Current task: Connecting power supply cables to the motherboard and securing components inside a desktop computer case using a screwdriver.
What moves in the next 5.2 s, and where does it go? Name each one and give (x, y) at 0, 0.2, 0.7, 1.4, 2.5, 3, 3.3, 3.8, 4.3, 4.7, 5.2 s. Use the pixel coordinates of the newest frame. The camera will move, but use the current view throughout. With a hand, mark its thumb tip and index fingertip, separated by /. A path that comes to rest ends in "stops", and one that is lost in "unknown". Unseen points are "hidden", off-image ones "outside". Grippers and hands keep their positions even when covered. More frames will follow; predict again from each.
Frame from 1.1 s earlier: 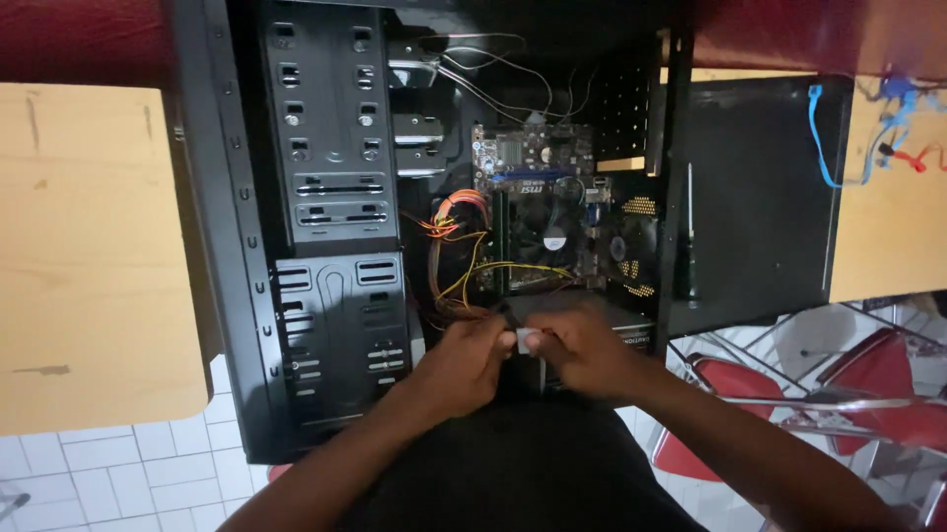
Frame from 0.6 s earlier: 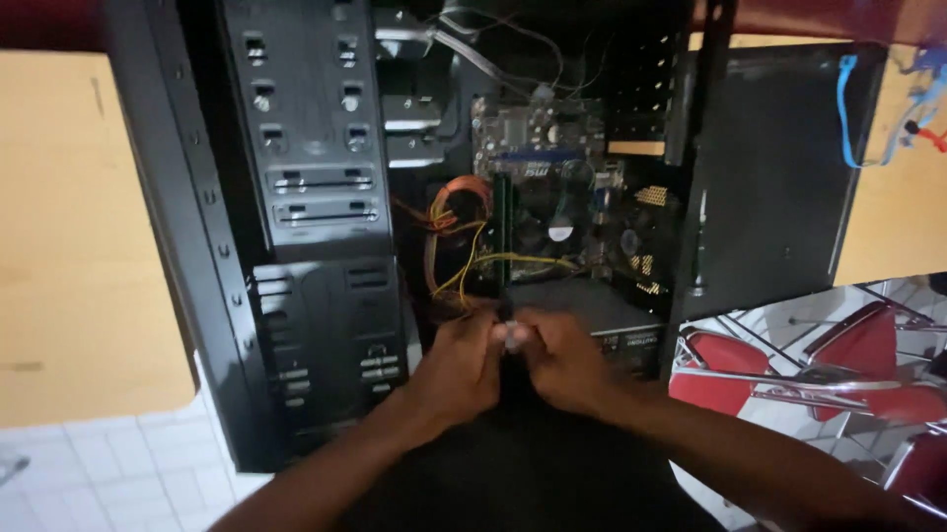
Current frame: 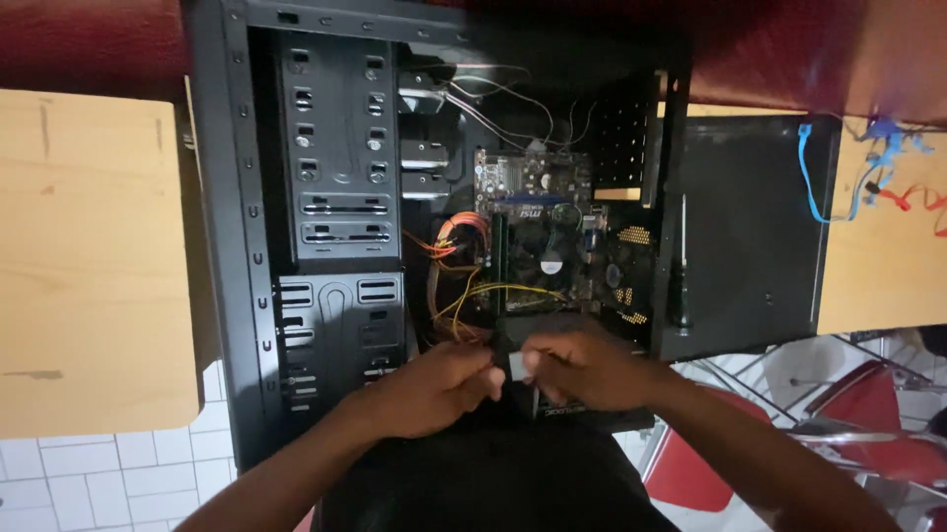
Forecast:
white Molex power connector with wires: (519, 365) (516, 375) (507, 383) (502, 374) (504, 342) (511, 339) (503, 349) (556, 405) (557, 417) (551, 431) (544, 467)
left hand: (496, 375)/(492, 399) (497, 374)/(495, 395) (494, 394)/(481, 400) (491, 400)/(487, 386) (481, 352)/(494, 359) (481, 340)/(498, 332) (476, 340)/(485, 317) (527, 392)/(535, 393) (535, 402)/(529, 395) (535, 421)/(527, 407) (521, 450)/(523, 426)
right hand: (526, 361)/(537, 390) (523, 373)/(532, 395) (508, 379)/(523, 397) (499, 370)/(517, 392) (505, 396)/(522, 269) (604, 327)/(593, 310) (545, 361)/(539, 338) (556, 318)/(545, 326) (505, 245)/(488, 232) (497, 273)/(490, 214) (512, 267)/(501, 252)

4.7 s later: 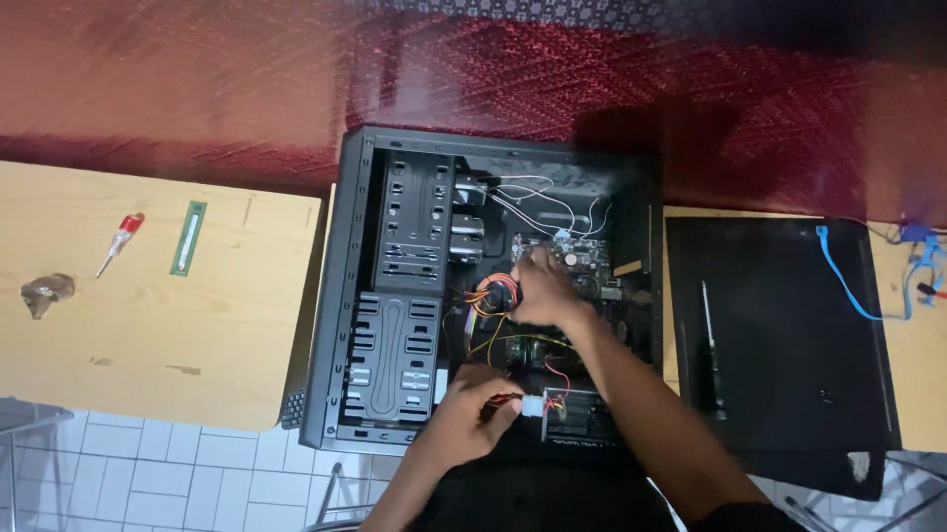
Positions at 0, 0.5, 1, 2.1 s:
white Molex power connector with wires: (531, 405) (513, 408) (530, 372) (567, 365)
yellow and black power cable: hidden (507, 307) (514, 237) (530, 291)
left hand: (522, 403)/(521, 400) (500, 401)/(510, 399) (517, 385)/(518, 366) (511, 282)/(475, 227)
right hand: (519, 317)/(517, 271) (526, 304)/(519, 292) (544, 242)/(543, 231) (555, 297)/(557, 257)

